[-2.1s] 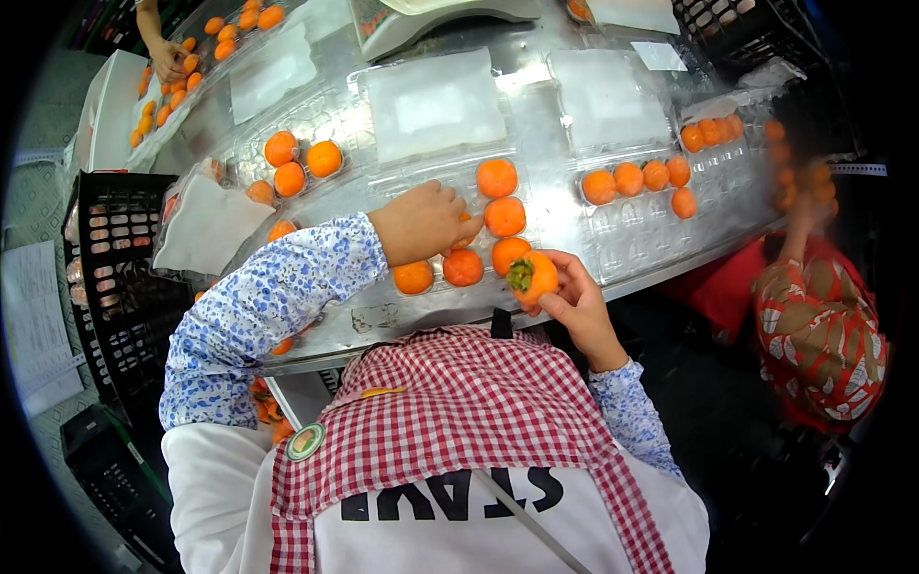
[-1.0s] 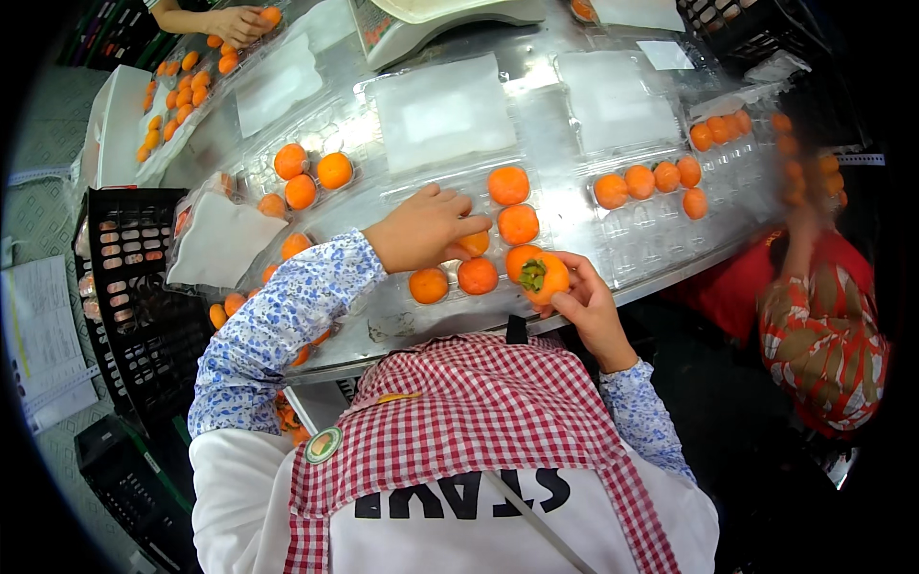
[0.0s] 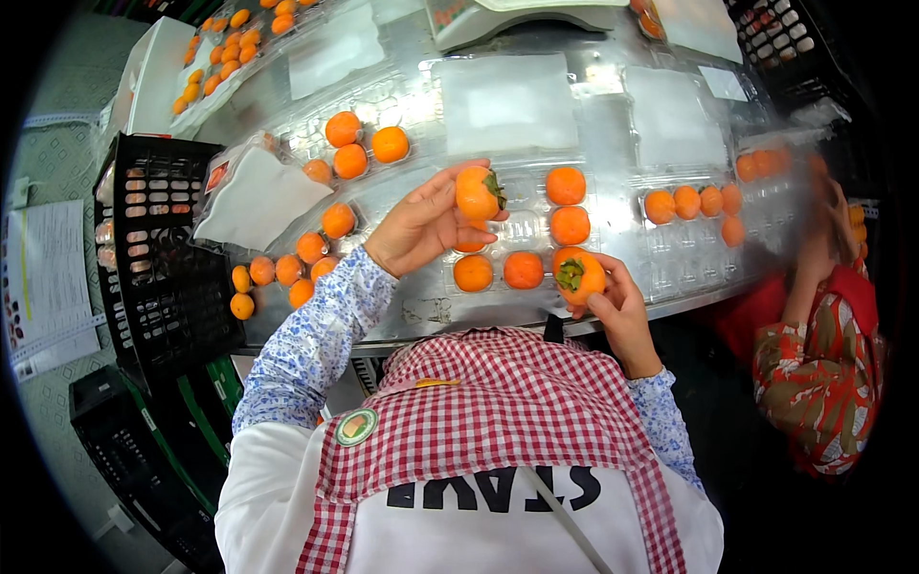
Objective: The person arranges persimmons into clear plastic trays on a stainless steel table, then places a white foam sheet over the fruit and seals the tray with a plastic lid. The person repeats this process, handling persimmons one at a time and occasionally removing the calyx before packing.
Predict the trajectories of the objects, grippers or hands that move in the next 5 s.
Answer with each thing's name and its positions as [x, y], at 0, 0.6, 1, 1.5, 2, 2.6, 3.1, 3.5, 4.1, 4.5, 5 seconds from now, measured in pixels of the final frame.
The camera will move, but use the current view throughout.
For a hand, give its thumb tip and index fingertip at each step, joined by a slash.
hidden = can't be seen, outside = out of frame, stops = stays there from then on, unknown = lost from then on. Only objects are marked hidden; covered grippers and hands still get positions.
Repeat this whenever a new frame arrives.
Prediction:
orange persimmon with green calyx: [580, 277] [569, 276] [572, 275] [572, 273] [566, 270] [500, 296] [489, 326] [490, 316] [493, 321] [490, 316] [477, 315]
orange persimmon: [478, 192] [455, 190] [468, 194] stops
left hand: [457, 187]/[487, 165] [465, 208]/[465, 168] [474, 214]/[480, 177] [474, 213]/[480, 177] [446, 190]/[445, 164] [465, 264]/[513, 271] [468, 329]/[496, 280] [493, 357]/[484, 287] [495, 353]/[477, 296] [445, 305]/[483, 275] [447, 282]/[507, 278]
right hand: [588, 294]/[587, 256] [574, 295]/[577, 250] [577, 290]/[579, 252] [577, 289]/[579, 250] [566, 292]/[573, 243] [504, 331]/[504, 274] [540, 287]/[529, 277] [533, 305]/[518, 282] [501, 347]/[491, 278] [493, 353]/[491, 281] [503, 332]/[510, 282]

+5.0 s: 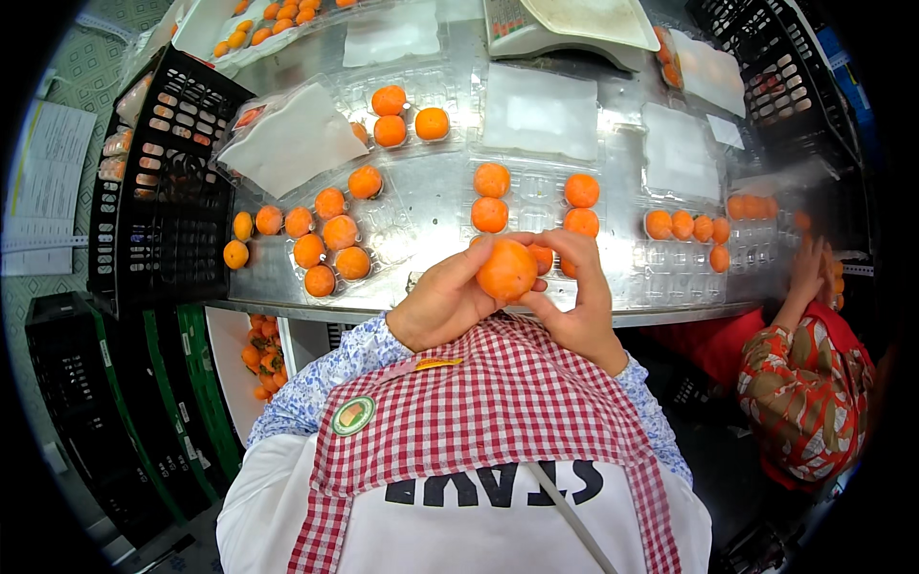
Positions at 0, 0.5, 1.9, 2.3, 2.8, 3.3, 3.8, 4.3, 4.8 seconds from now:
orange persimmon with green calyx: [505, 270] [501, 267] [442, 278] [372, 287] [316, 271] [318, 264] [307, 272] [318, 269] [433, 233]
left hand: [486, 231]/[535, 242] [475, 225]/[530, 234] [411, 235]/[467, 232] [343, 252]/[386, 236] [312, 281]/[312, 243] [293, 259]/[316, 238] [284, 268]/[305, 248] [291, 268]/[310, 246] [371, 237]/[396, 214]
right hand: [524, 293]/[542, 242] [536, 281]/[550, 242] [453, 320]/[460, 238] [379, 316]/[362, 257] [329, 293]/[305, 245] [326, 292]/[307, 239] [321, 291]/[303, 247] [339, 254]/[344, 244] [412, 255]/[445, 200]

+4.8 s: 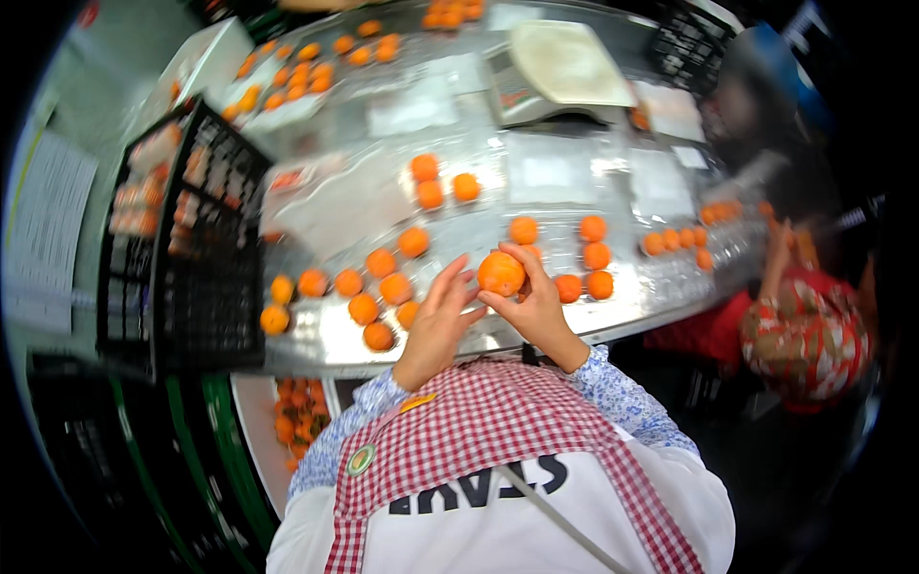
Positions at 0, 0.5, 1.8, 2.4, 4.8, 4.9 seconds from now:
orange persimmon with green calyx: [501, 274] [694, 250] [726, 242] [722, 244] [713, 246] [713, 247]
left hand: [453, 282]/[463, 263] [321, 309]/[323, 299] [302, 333]/[297, 328] [311, 332]/[308, 325] stops
right hand: [486, 294]/[507, 246] [687, 247]/[700, 232] [734, 248]/[735, 233] [730, 250]/[732, 235] [726, 249]/[723, 235] [727, 250]/[723, 235]

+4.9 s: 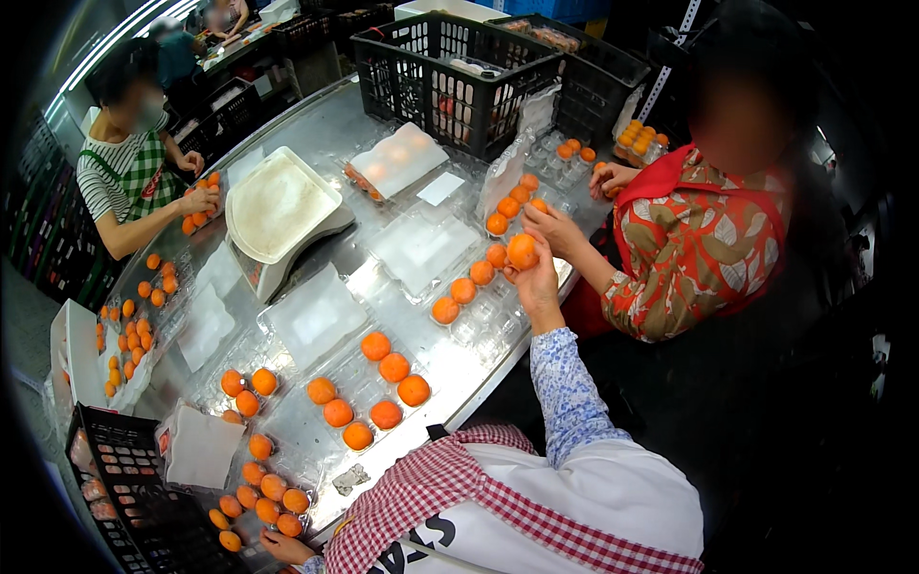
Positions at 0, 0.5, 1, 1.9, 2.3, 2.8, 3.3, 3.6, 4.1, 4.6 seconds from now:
orange persimmon with green calyx: [523, 251] [522, 252] [520, 251] [503, 247] [466, 247] [342, 292] [239, 330] [197, 320] [169, 287] [165, 269]
left hand: [265, 533]/[263, 530] [265, 533]/[263, 531] [265, 533]/[263, 528] [265, 533]/[264, 532] [267, 533]/[265, 532] [270, 530]/[269, 527] [272, 528]/[273, 525] [276, 527]/[276, 523] [282, 530]/[282, 527] [286, 533]/[288, 531]
right hand: [539, 242]/[526, 229] [541, 241]/[526, 229] [529, 249]/[526, 229] [512, 247]/[507, 225] [473, 250]/[469, 219] [345, 302]/[351, 245] [251, 333]/[253, 285] [204, 324]/[210, 288] [173, 296]/[181, 269] [170, 273]/[176, 254]

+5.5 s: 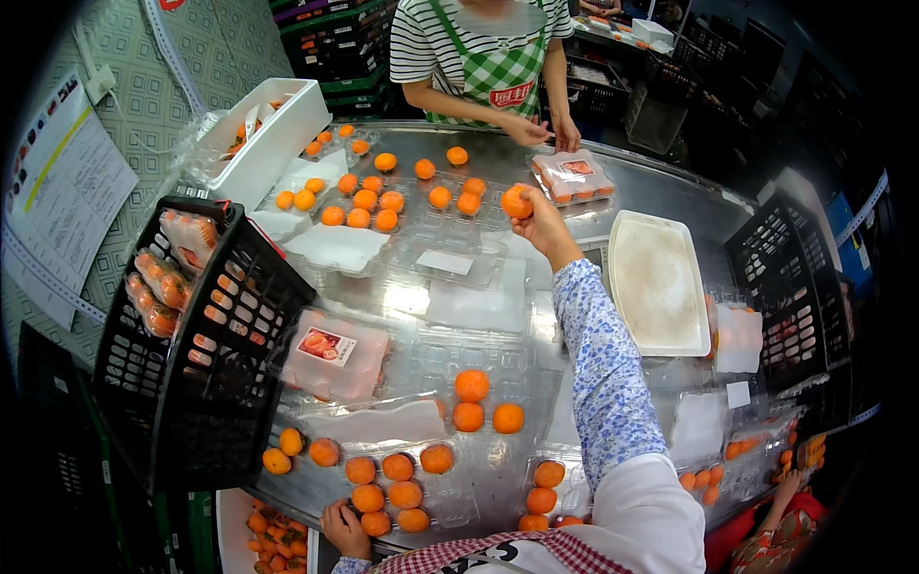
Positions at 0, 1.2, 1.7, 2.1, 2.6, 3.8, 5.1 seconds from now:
orange persimmon with green calyx: [518, 202] [506, 157] stops
right hand: [523, 193]/[515, 186] [532, 206]/[521, 215] [534, 227]/[525, 234] [532, 236]/[525, 239] [535, 244]/[529, 244] [525, 226]/[520, 231] [542, 159]/[518, 185]

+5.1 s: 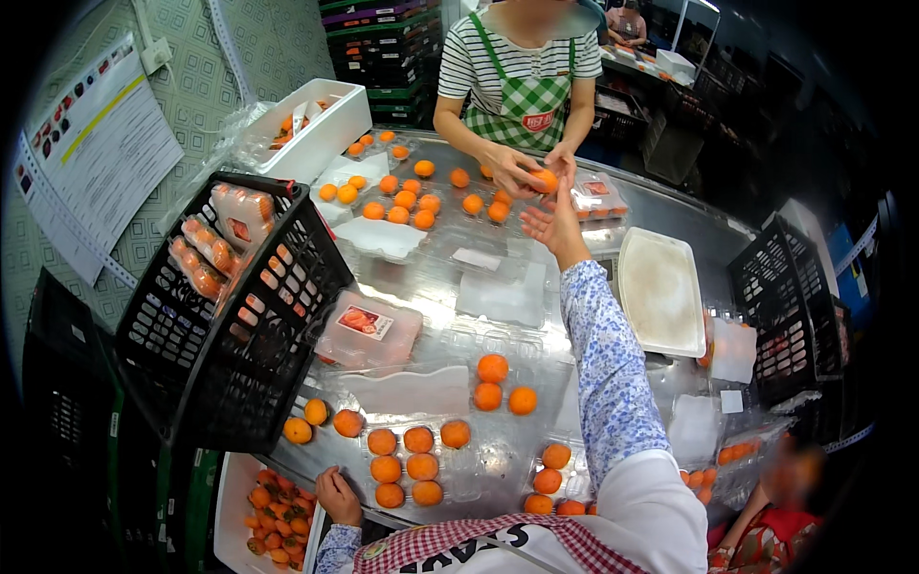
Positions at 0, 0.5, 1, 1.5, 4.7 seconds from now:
orange persimmon with green calyx: [544, 182] [528, 200] [326, 522] [294, 555] hidden
orange persimmon: [455, 433] [455, 433] [455, 433] [455, 433] [453, 500]
left hand: [336, 474]/[336, 471] [338, 475]/[338, 470] [350, 479]/[341, 459] [330, 532]/[321, 514] unknown
right hand: [567, 177]/[544, 199] [551, 178]/[536, 185] [439, 435]/[439, 384] [379, 555]/[350, 524] [443, 519]/[451, 491]

